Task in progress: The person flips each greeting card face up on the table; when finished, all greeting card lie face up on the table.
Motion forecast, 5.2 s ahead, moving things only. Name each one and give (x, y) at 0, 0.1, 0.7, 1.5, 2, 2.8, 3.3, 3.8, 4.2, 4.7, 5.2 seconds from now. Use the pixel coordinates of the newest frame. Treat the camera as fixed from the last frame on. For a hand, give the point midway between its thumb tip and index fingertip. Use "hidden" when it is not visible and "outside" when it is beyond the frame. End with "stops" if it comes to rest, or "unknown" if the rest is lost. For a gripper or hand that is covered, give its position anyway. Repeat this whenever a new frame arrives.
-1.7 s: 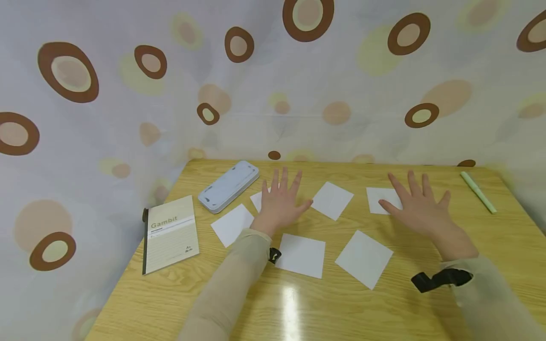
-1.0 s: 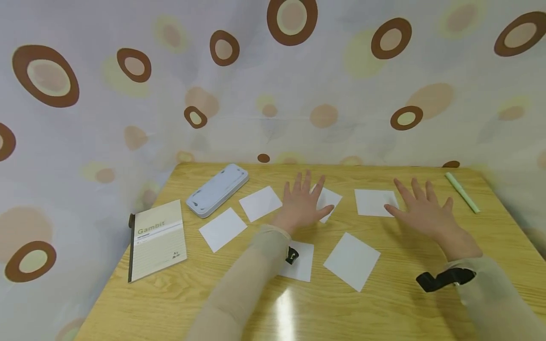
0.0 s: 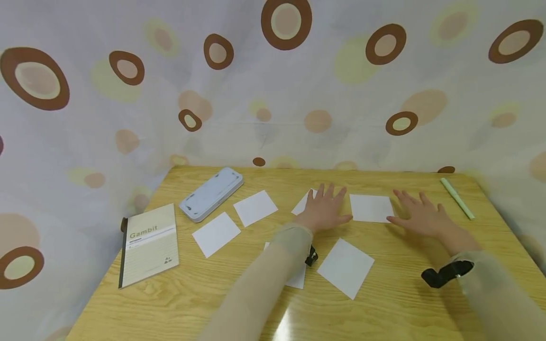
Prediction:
right hand: (390, 201) (390, 202) (389, 207) (388, 210) (388, 211) (387, 216) (387, 217) (388, 216) (389, 214) (391, 209) (391, 200)

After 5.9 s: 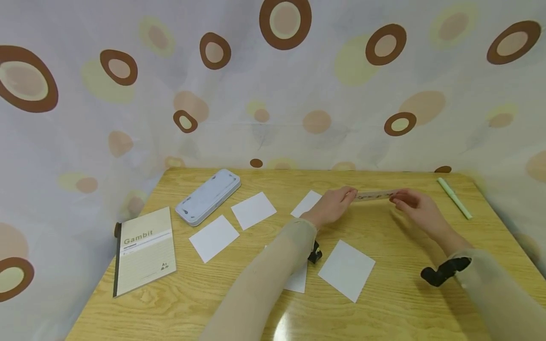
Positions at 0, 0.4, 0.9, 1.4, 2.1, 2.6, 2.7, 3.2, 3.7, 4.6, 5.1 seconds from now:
left hand: (361, 191) (357, 191) (352, 195) (353, 198) (352, 194) (352, 192) (352, 190) (348, 184) (348, 192) (351, 193) (357, 196)
right hand: (394, 197) (395, 194) (394, 192) (394, 189) (385, 192) (380, 197) (380, 196) (383, 196) (390, 191) (398, 190) (399, 191)

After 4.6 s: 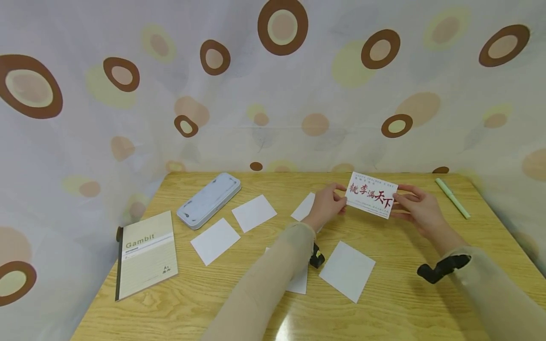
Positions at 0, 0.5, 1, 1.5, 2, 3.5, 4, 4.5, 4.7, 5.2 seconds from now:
white greeting card with red calligraphy: (371, 195) (376, 198) (384, 202) (391, 203) (392, 202) (394, 196) (388, 198) stops
left hand: (350, 194) (356, 198) (363, 202) (370, 209) (373, 209) (376, 202) (358, 196) (339, 194) (331, 192) (316, 195)
right hand: (396, 190) (398, 191) (403, 195) (408, 199) (410, 201) (412, 199) (402, 192) (378, 189) (368, 189) (346, 196)

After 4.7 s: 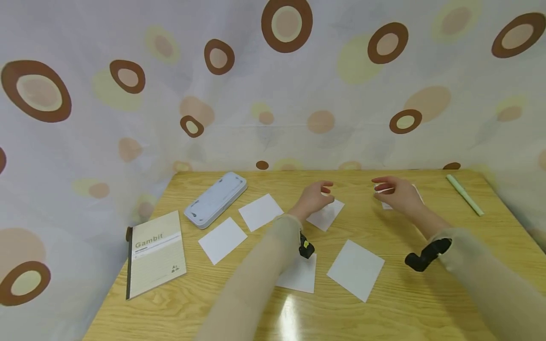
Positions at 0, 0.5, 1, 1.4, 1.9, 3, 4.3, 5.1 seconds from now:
white greeting card with red calligraphy: (324, 212) (324, 212) (324, 212) (320, 210) (321, 210) (322, 206) (322, 198) (324, 195)
left hand: (338, 190) (323, 194) (318, 202) (317, 205) (317, 211) (317, 208) (314, 199) (313, 193)
right hand: (375, 187) (354, 194) (345, 198) (342, 199) (340, 200) (348, 198) (346, 192) (347, 189)

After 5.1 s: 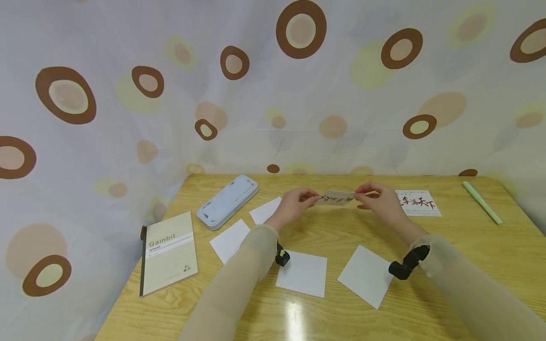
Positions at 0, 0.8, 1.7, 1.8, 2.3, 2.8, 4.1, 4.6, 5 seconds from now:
white greeting card with red calligraphy: (336, 198) (333, 192) (330, 206) (330, 209) (331, 216) (334, 216) (349, 204) (358, 200) (361, 198)
left hand: (324, 197) (323, 199) (321, 196) (322, 197) (326, 200) (324, 200) (332, 195) (340, 193) (342, 193)
right hand: (358, 193) (357, 196) (348, 206) (349, 205) (350, 205) (353, 206) (371, 199) (379, 196) (381, 195)

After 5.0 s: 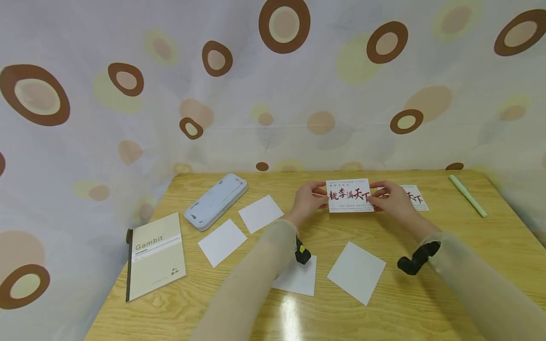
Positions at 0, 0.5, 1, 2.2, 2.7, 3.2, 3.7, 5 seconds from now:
left hand: (331, 190) (335, 189) (334, 193) (338, 193) (338, 193) (336, 195) (328, 195) (285, 200)
right hand: (370, 191) (373, 192) (372, 194) (376, 196) (376, 196) (376, 197) (371, 193) (332, 194)

